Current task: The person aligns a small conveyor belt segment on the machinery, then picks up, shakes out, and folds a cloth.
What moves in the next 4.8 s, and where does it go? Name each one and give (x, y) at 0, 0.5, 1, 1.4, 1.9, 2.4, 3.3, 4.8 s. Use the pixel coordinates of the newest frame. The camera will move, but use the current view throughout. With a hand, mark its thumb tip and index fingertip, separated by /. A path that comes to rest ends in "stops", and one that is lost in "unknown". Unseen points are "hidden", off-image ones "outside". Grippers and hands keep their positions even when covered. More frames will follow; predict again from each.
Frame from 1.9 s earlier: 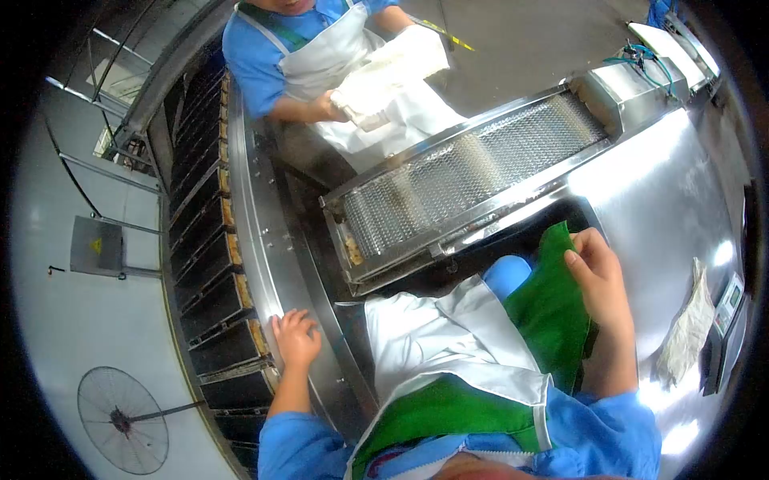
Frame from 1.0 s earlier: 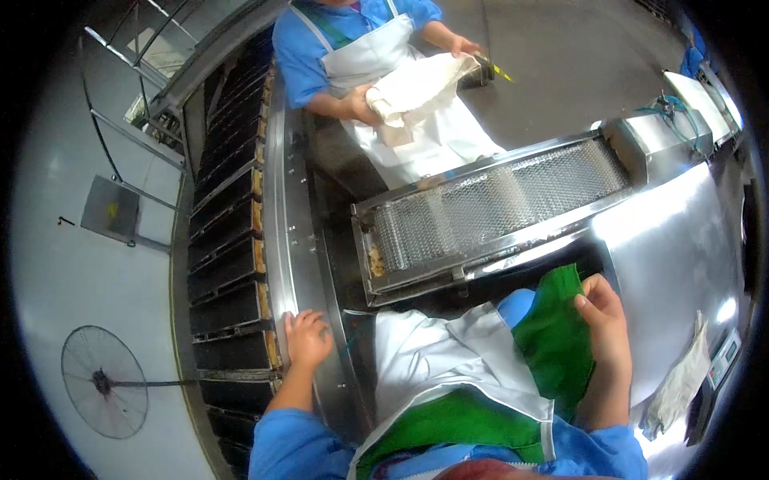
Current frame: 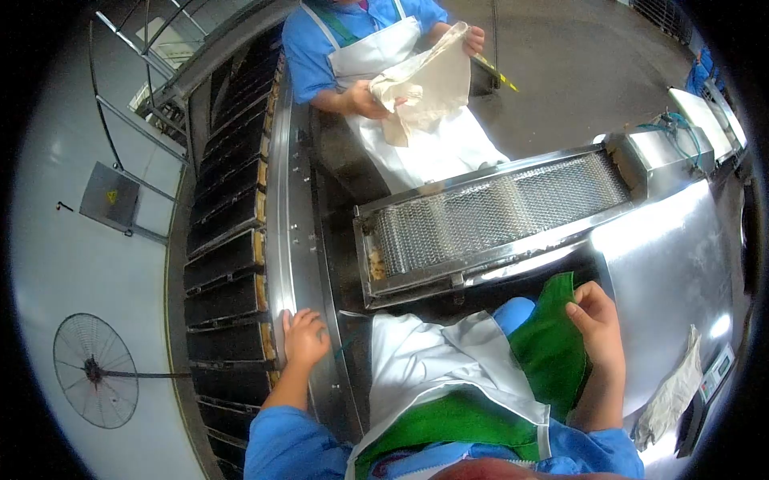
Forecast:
right hand: (566, 307)/(576, 307) (549, 333)/(558, 326) (544, 318)/(550, 317) (540, 357)/(540, 345) (538, 367)/(547, 360) (575, 373)/(576, 368) (605, 411)/(583, 405) (622, 462)/(607, 463)

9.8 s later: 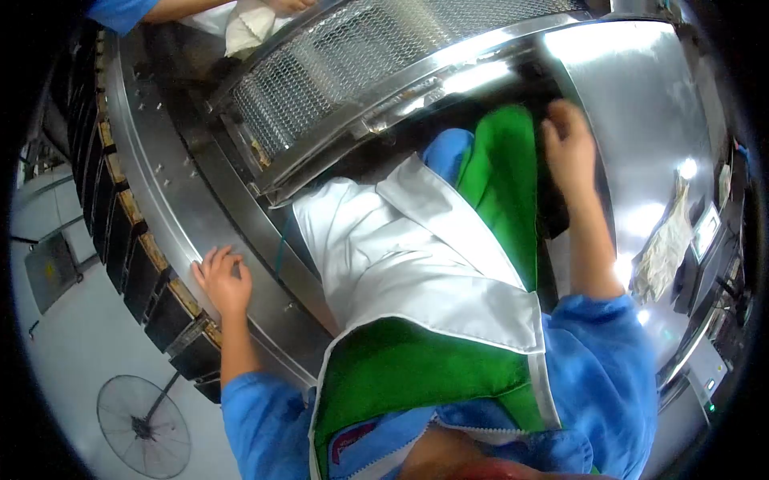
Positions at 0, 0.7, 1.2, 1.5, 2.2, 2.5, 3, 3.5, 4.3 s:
right hand: (542, 125)/(549, 110) (459, 151)/(447, 153) (523, 165)/(524, 167) (461, 139)/(464, 125) (591, 138)/(608, 110) (589, 149)/(606, 116) stops

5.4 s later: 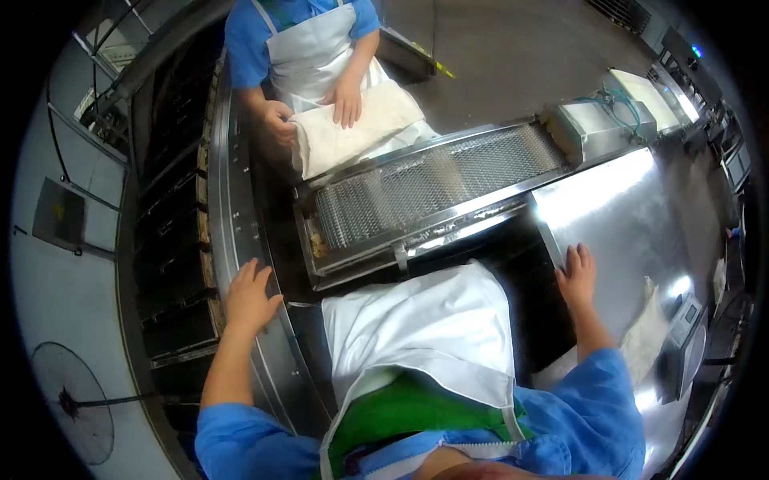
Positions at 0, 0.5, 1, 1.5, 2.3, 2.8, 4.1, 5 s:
left hand: (279, 300)/(268, 271) (264, 299)/(256, 276) (264, 290)/(256, 271) (261, 282)/(255, 267) (276, 276)/(266, 277) (276, 279)/(263, 281) (265, 284)/(261, 284) (264, 282)/(261, 283)
right hand: (560, 271)/(573, 245) (560, 268)/(572, 242) (559, 268)/(572, 243) (545, 248)/(555, 221) stops

